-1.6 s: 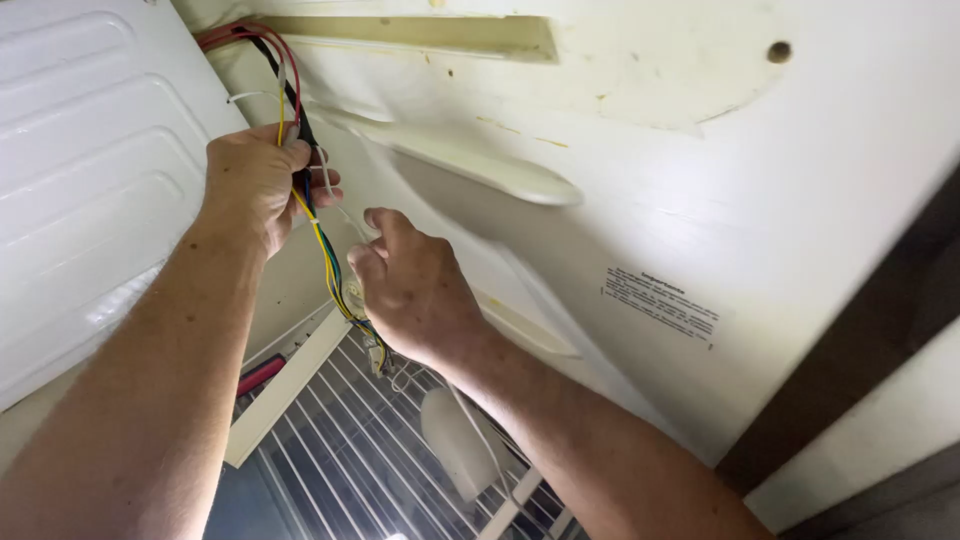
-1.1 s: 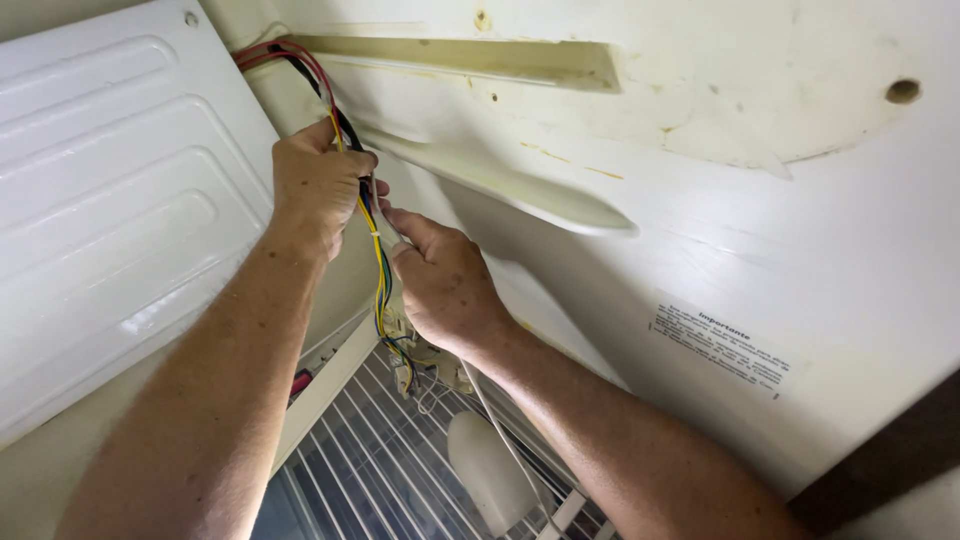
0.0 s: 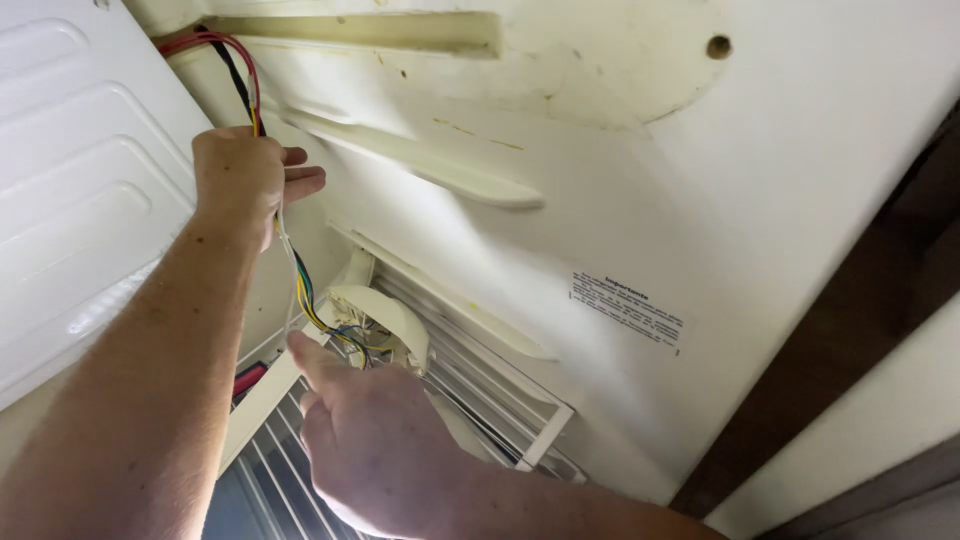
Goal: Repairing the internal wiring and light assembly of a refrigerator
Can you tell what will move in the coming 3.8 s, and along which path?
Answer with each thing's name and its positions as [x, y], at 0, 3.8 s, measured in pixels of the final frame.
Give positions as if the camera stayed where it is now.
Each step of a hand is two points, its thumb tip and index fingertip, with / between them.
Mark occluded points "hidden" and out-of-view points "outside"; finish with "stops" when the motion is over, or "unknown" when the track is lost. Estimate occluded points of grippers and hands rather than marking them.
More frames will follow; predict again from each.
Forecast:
left hand: [267, 161]/[272, 140] outside
right hand: [311, 397]/[292, 339] outside

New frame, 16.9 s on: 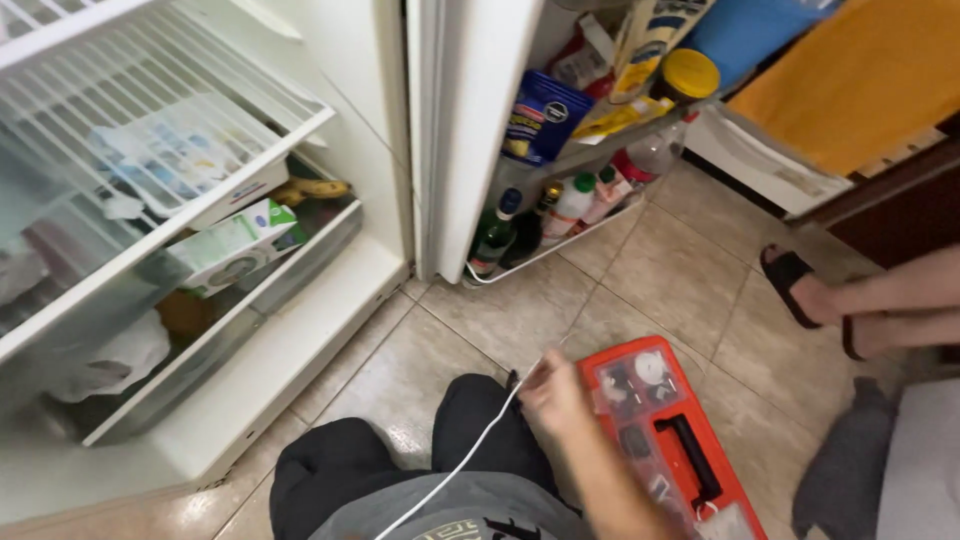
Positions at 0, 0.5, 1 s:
thin white cable sleeve: [477, 442] [531, 398] [544, 352]
right hand: [554, 345]/[544, 361] [587, 337]/[586, 343] [568, 322]/[572, 319]

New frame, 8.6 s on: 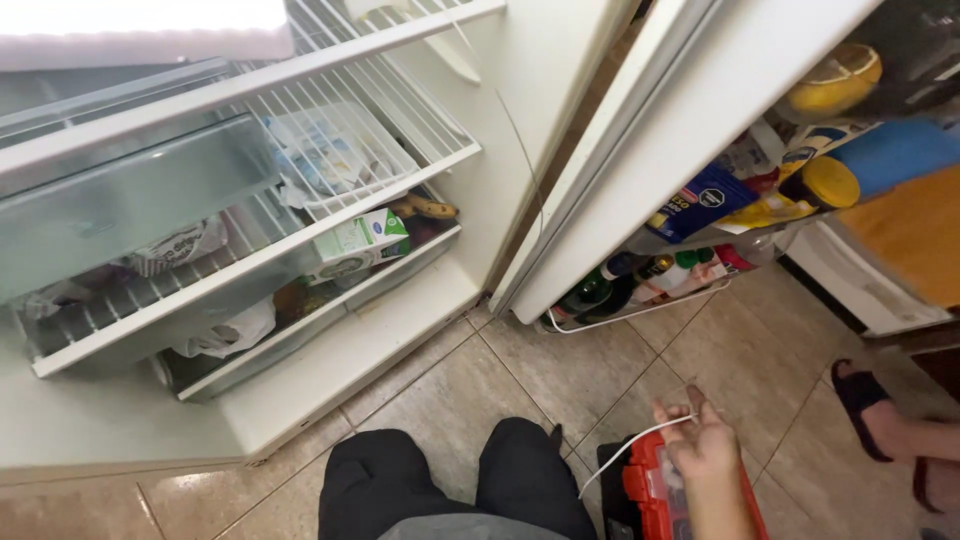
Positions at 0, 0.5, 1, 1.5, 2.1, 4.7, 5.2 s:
thin white cable sleeve: [630, 441] [628, 434] [519, 425] [511, 379] [519, 373] [587, 479] hidden
right hand: [706, 403]/[689, 389] [682, 390]/[678, 401] [584, 405]/[573, 415] [577, 426]/[559, 408] [538, 362]/[536, 356] [705, 419]/[695, 418] unknown

